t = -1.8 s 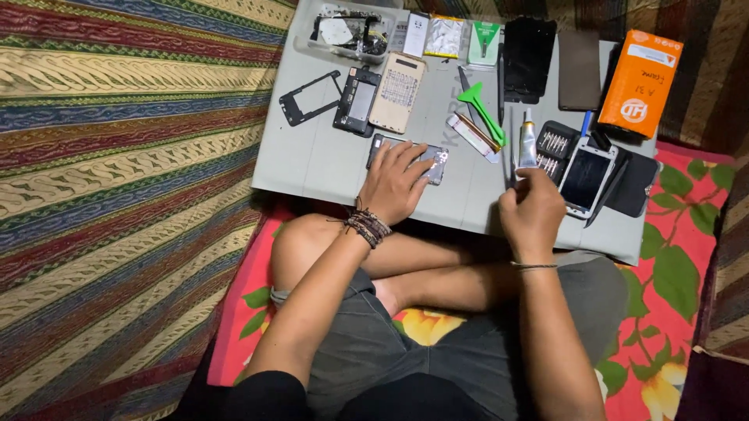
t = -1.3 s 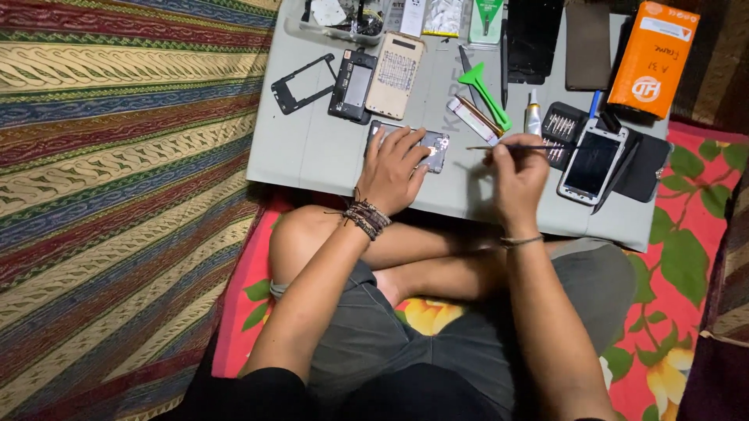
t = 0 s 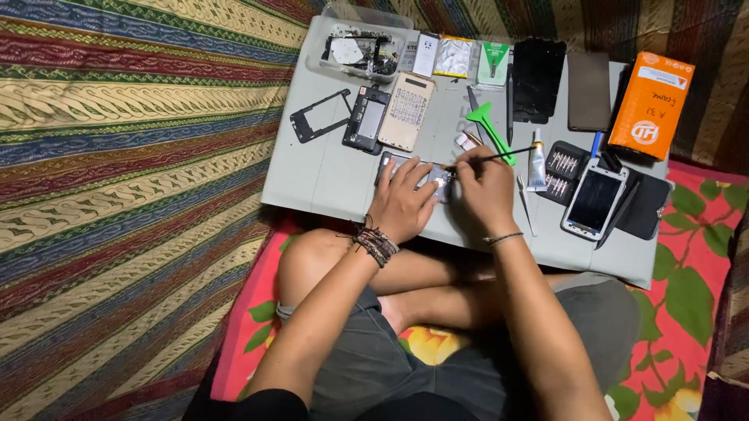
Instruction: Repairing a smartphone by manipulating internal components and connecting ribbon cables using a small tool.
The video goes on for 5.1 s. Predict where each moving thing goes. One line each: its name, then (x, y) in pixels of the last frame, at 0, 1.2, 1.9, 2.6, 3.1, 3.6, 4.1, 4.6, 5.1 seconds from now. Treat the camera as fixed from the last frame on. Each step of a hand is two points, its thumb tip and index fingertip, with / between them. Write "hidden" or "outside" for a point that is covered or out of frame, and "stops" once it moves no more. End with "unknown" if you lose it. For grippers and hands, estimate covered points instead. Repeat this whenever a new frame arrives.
thin dark-handled brush: (491, 157) (489, 174) (481, 176) (488, 174) (493, 175) (487, 180) (485, 185) (494, 195) (495, 198)
left hand: (436, 196)/(435, 184) (445, 201)/(436, 165) (439, 201)/(434, 154) (447, 199)/(444, 172) stops
right hand: (462, 166)/(461, 164) (463, 174)/(460, 170) (454, 184)/(451, 180) (464, 174)/(458, 169) (467, 173)/(462, 169) (463, 180)/(455, 176) (458, 180)/(455, 179) (471, 185)/(466, 182) (474, 183)/(465, 191)

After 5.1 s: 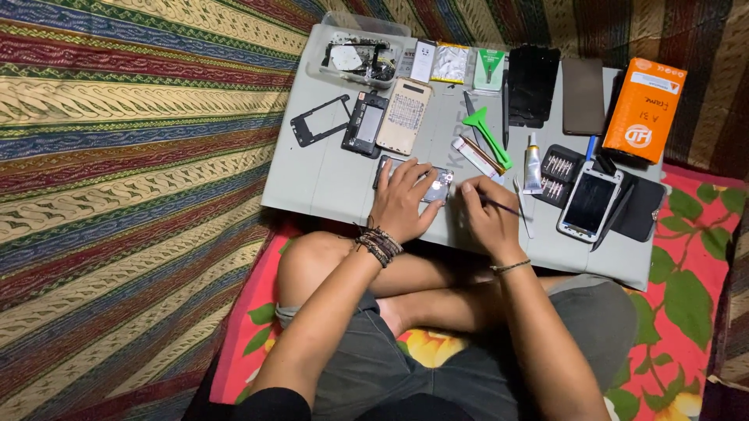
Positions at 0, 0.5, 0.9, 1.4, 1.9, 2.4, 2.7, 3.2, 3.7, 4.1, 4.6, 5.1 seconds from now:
thin dark-handled brush: (488, 200) (481, 214) (481, 221) (479, 228) (471, 225) (469, 223) (464, 226) (460, 225) (464, 227) (475, 229) (486, 227) (484, 226)
left hand: (442, 201)/(436, 173) (436, 202)/(435, 174) (436, 202)/(434, 174) (436, 202)/(435, 174) (436, 202)/(433, 174) (427, 197)/(435, 174) (422, 193)/(436, 172) (416, 192)/(436, 173) (422, 198)/(435, 172) (416, 190)/(436, 171) (411, 191)/(430, 158) (417, 196)/(433, 160)
right hand: (467, 185)/(459, 193) (463, 192)/(448, 213) (465, 197)/(452, 210) (459, 204)/(451, 218) (453, 202)/(447, 217) (448, 198)/(443, 215) (441, 203)/(442, 225) (439, 203)/(435, 219) (444, 205)/(440, 222) (450, 206)/(444, 218) (468, 201)/(453, 210) (467, 202)/(453, 211)

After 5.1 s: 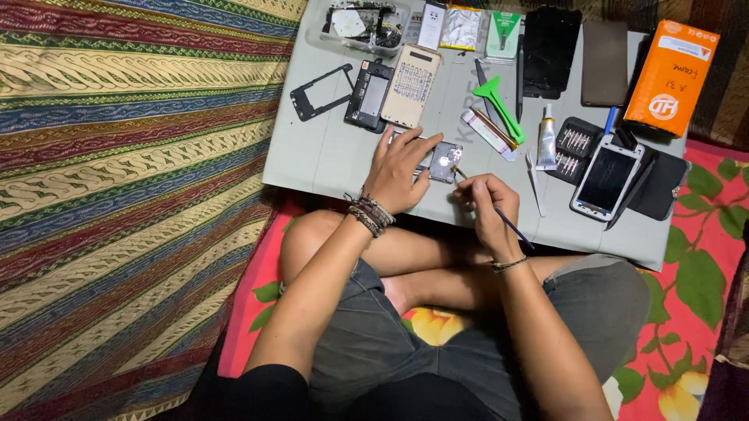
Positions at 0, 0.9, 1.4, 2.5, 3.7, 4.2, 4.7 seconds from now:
thin dark-handled brush: (493, 206) (475, 209) (477, 198) (489, 213) (471, 144) stops
left hand: (424, 173)/(442, 135) (427, 173)/(442, 137) (426, 173)/(441, 135) (441, 171)/(442, 159) (416, 162)/(411, 147) (389, 123)/(390, 119) (410, 124)/(402, 112)
right hand: (476, 180)/(460, 190) (453, 183)/(450, 201) (450, 168)/(451, 201) (465, 192)/(465, 205) (479, 167)/(484, 150) (482, 166)/(485, 156) (479, 167)/(482, 158)

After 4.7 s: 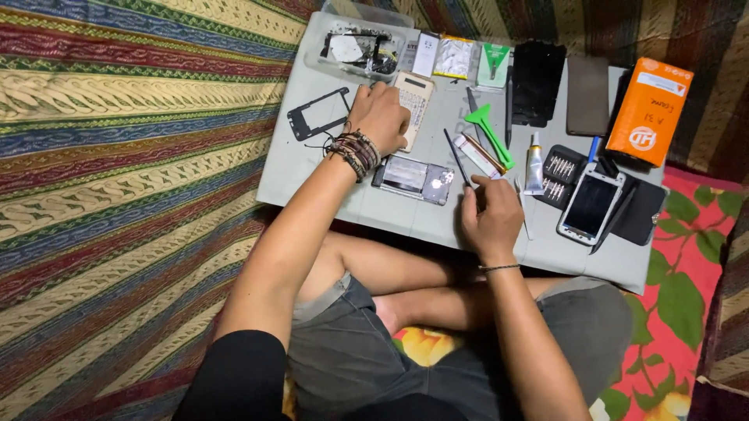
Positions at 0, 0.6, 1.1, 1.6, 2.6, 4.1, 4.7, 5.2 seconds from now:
left hand: (403, 144)/(395, 133) (405, 143)/(398, 131) (406, 138)/(399, 131) (407, 138)/(399, 135) (414, 121)/(408, 120) (411, 159)/(419, 162) (363, 146)/(372, 152) (369, 148)/(376, 153)
right hand: (469, 188)/(472, 179) (471, 187)/(473, 179) (471, 188)/(473, 179) (474, 186)/(475, 178) (483, 185)/(474, 179) (519, 177)/(519, 173) (513, 184)/(512, 178) (483, 162)/(486, 158)

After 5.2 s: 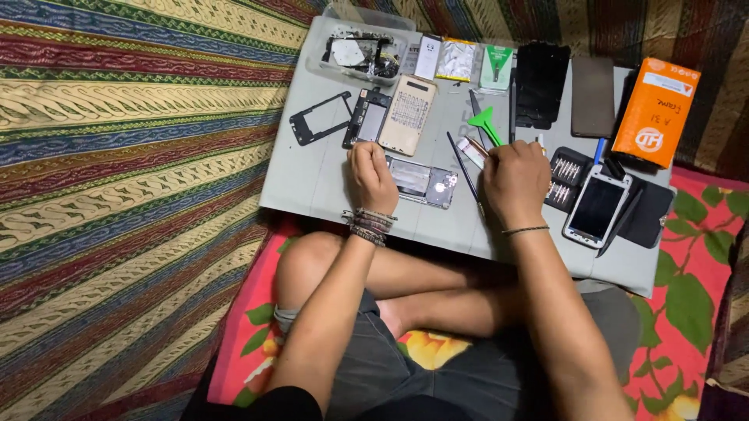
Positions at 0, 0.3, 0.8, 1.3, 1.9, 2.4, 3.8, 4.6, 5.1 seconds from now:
copper-colored precision screwdriver: (483, 151) (492, 173) (466, 208) (470, 214) (476, 201) (476, 176) (472, 183) (476, 176) (478, 174)
left hand: (376, 147)/(383, 153) (383, 152)/(389, 159) (415, 173)/(427, 184) (414, 190)/(428, 198) (426, 182)/(435, 190) (421, 170)/(430, 175) (420, 175)/(430, 183) (418, 163)/(431, 165) (428, 168)/(431, 168)
right hand: (490, 161)/(493, 156) (490, 175)/(489, 173) (465, 210)/(472, 203) (464, 217)/(476, 210) (480, 196)/(485, 197) (476, 172)/(483, 170) (454, 179)/(458, 175) (464, 170)/(468, 169) (461, 167)/(464, 165)

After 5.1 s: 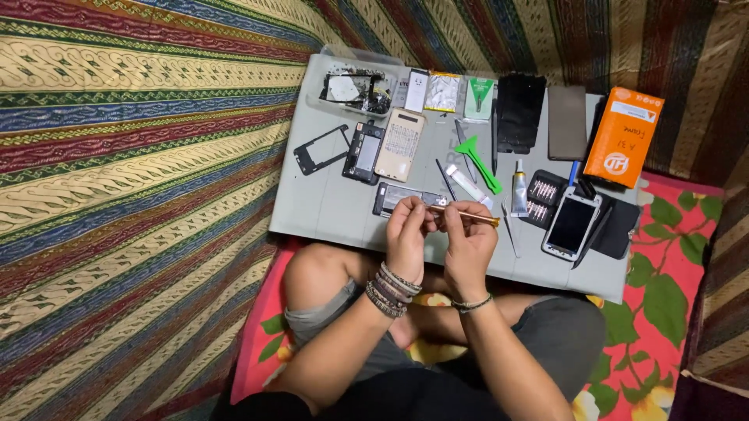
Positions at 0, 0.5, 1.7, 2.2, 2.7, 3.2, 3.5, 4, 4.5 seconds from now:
copper-colored precision screwdriver: (463, 214) (465, 214) (462, 220) (459, 221) (448, 228) hidden hidden hidden hidden
left hand: (422, 205)/(425, 204) (425, 206)/(428, 205) (428, 223)/(433, 199) (431, 223)/(432, 204) (430, 229)/(431, 210) (429, 225)/(432, 208) (429, 226)/(431, 208) (423, 228)/(431, 207) (423, 229)/(431, 208)
right hand: (449, 207)/(452, 203) (453, 207)/(455, 205) (448, 223)/(451, 220) (446, 227)/(449, 223) (441, 234)/(444, 225) (448, 232)/(450, 221) (452, 235)/(447, 223) (451, 225)/(451, 226) (449, 226)/(451, 220)

